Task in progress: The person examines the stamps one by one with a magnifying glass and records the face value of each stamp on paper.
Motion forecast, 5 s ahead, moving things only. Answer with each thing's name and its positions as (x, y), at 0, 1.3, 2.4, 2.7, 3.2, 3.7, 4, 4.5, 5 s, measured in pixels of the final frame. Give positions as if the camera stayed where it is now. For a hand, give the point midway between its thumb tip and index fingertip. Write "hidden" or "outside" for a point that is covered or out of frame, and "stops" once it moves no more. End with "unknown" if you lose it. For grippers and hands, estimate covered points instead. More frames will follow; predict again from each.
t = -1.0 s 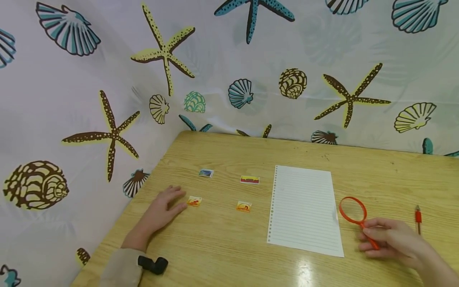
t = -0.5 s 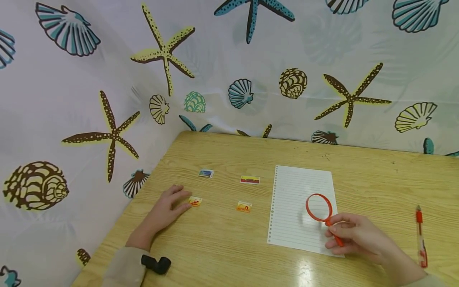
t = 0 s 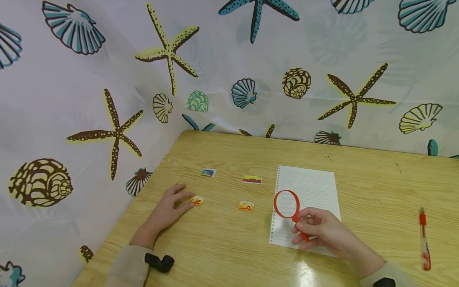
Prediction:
red magnifying glass: (290, 213) (231, 206) (208, 211) (207, 211) (206, 211) (205, 212) (207, 211) (217, 214) (234, 211)
right hand: (277, 216) (223, 209) (203, 213) (201, 212) (201, 213) (201, 213) (202, 213) (211, 216) (227, 213)

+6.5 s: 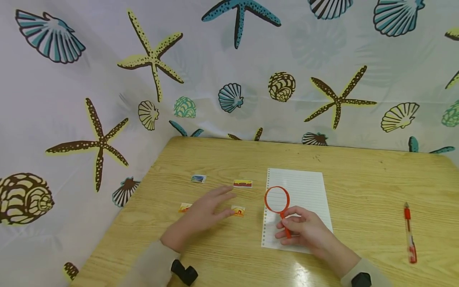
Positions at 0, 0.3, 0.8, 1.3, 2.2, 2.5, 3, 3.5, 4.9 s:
red magnifying glass: (280, 208) (293, 206) (321, 203) (353, 206) (366, 210) (367, 211) (368, 212) (369, 213) (368, 221)
left hand: (223, 197) (235, 202) (251, 208) (263, 214) unknown
right hand: (265, 212) (276, 210) (300, 207) (327, 207) (340, 208) (342, 208) (345, 208) (347, 210) (347, 217)

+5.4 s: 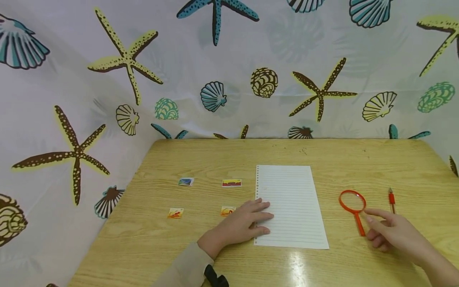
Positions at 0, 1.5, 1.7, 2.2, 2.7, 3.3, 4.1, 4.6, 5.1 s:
red pen: (394, 212) (394, 212) (394, 212) (394, 217) (395, 213) (376, 206) (335, 200) (319, 190) (320, 187)
right hand: (338, 207) (368, 193) (362, 193) (360, 196) (366, 191) (350, 177) (313, 176) (300, 174) (288, 173)

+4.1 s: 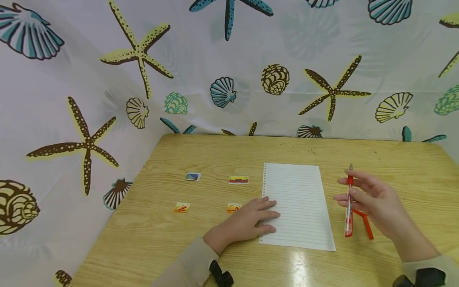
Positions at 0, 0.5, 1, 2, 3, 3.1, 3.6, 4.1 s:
red pen: (349, 201) (335, 191) (340, 188) (315, 188) (306, 190) stops
right hand: (322, 176) (309, 174) (297, 172) (276, 176) (269, 180) stops

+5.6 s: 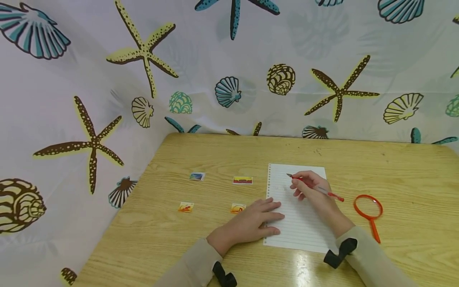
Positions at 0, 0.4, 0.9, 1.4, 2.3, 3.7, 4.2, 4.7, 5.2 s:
red pen: (316, 187) (320, 190) (329, 196) (317, 201) (346, 202) (435, 226) (428, 226) (424, 227) (418, 213)
right hand: (274, 175) (277, 175) (285, 179) (293, 177) (318, 182) (391, 198) (381, 199) (372, 200) (369, 204)

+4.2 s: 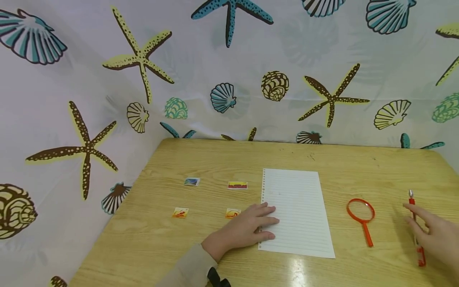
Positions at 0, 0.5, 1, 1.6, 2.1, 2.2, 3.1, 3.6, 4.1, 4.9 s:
red magnifying glass: (363, 219) (363, 219) (363, 219) (363, 219) (363, 219) (363, 219) (363, 219) (367, 220) (366, 219) (372, 222)
red pen: (416, 228) (412, 229) (406, 216) (404, 214) stops
right hand: (373, 203) (365, 204) (362, 208) (361, 202) (356, 201) (353, 203) (345, 212) (337, 219) (337, 222) (339, 223)

